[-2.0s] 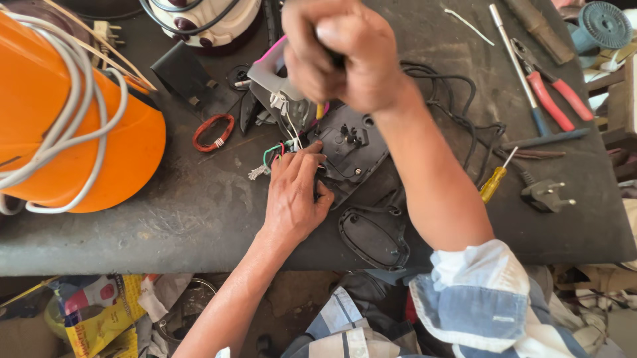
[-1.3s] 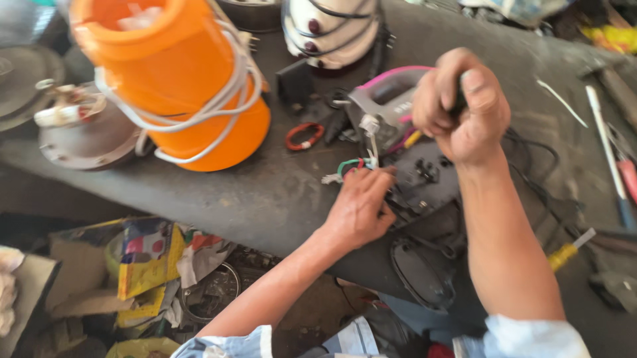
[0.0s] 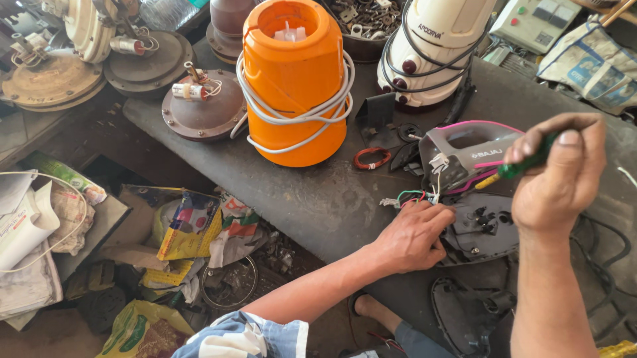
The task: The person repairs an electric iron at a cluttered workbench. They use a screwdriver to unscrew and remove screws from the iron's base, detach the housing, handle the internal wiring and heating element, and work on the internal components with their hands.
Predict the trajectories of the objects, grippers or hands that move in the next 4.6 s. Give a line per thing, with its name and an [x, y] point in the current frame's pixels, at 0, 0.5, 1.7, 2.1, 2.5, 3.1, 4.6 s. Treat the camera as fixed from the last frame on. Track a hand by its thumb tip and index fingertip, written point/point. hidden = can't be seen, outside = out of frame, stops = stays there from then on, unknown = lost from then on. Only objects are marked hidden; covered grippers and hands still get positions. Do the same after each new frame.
green-handled screwdriver: [506, 172] [513, 167] [498, 169] [505, 169] [495, 182] [506, 173] [500, 171]
right hand: [568, 137]/[545, 149] [582, 139]/[551, 146] [553, 142]/[533, 164] [566, 131]/[542, 147] [563, 131]/[552, 164] [566, 149]/[557, 139] [548, 138]/[528, 146]

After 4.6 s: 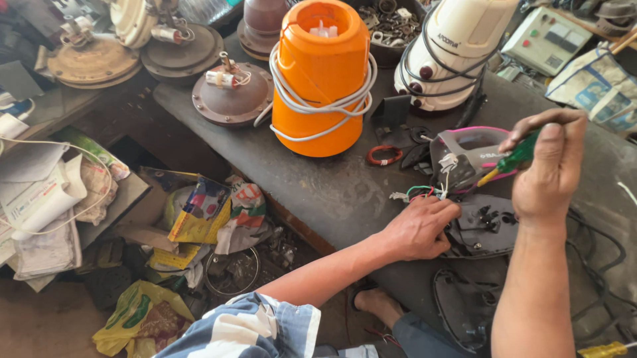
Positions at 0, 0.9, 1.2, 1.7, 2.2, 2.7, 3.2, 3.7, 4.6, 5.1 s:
right hand: [552, 135]/[532, 143] [530, 145]/[528, 136] [546, 157]/[532, 151] [560, 153]/[545, 146] [567, 155]/[552, 149] [566, 159]/[548, 148] [566, 158]/[553, 141] [570, 146]/[554, 145] [525, 142]/[527, 134] [544, 142]/[543, 141]

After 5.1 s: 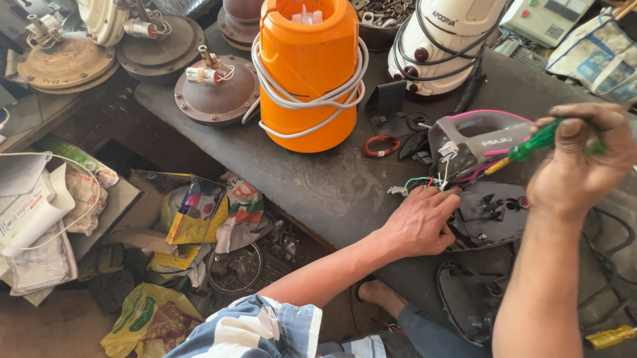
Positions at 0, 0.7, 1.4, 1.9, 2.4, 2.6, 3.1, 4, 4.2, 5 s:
left hand: [446, 234]/[454, 204] [442, 228]/[454, 203] [443, 231]/[453, 203] [442, 230]/[450, 208] [435, 231]/[450, 209] [434, 230]/[447, 210] [433, 230]/[447, 208] [440, 230]/[450, 204] stops
right hand: [562, 128]/[561, 125] [594, 136]/[575, 129] [558, 132]/[556, 129] [569, 136]/[561, 126] [554, 139]/[544, 137] [564, 134]/[550, 138] [564, 131]/[547, 139] [572, 136]/[574, 127] [596, 133]/[579, 124] [558, 122]/[559, 122]

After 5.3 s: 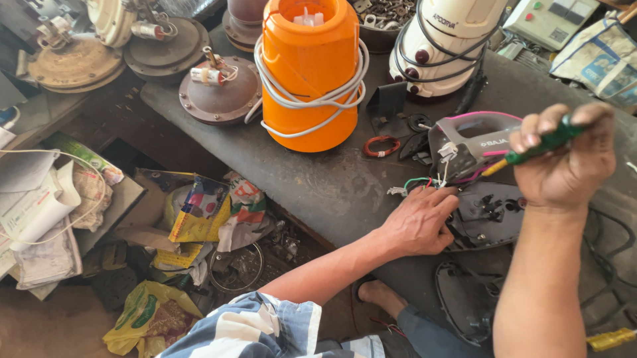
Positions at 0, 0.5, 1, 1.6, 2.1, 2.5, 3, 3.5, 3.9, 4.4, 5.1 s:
green-handled screwdriver: [514, 158] [514, 159] [515, 161] [522, 153] [516, 156] [514, 158] [512, 158] [504, 155] [498, 153] [508, 148] [512, 142]
right hand: [593, 128]/[571, 129] [593, 132]/[573, 131] [595, 137]/[577, 130] [597, 127]/[580, 122] [575, 145]/[567, 128] [587, 140]/[561, 131] [590, 132]/[557, 128] unknown

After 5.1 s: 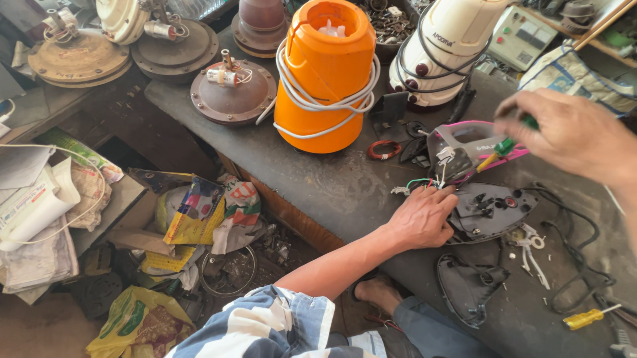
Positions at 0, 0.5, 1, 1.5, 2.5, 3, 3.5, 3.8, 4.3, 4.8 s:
green-handled screwdriver: [503, 148] [505, 153] [510, 155] [505, 156] [512, 155] stops
right hand: [507, 129]/[507, 114] [542, 104]/[527, 106] [552, 104]/[543, 105] [521, 129]/[533, 107] [555, 133]/[563, 126] [559, 137]/[558, 131] [571, 137]/[557, 129] [552, 129]/[553, 124] [541, 129]/[550, 119] [544, 128]/[545, 119]

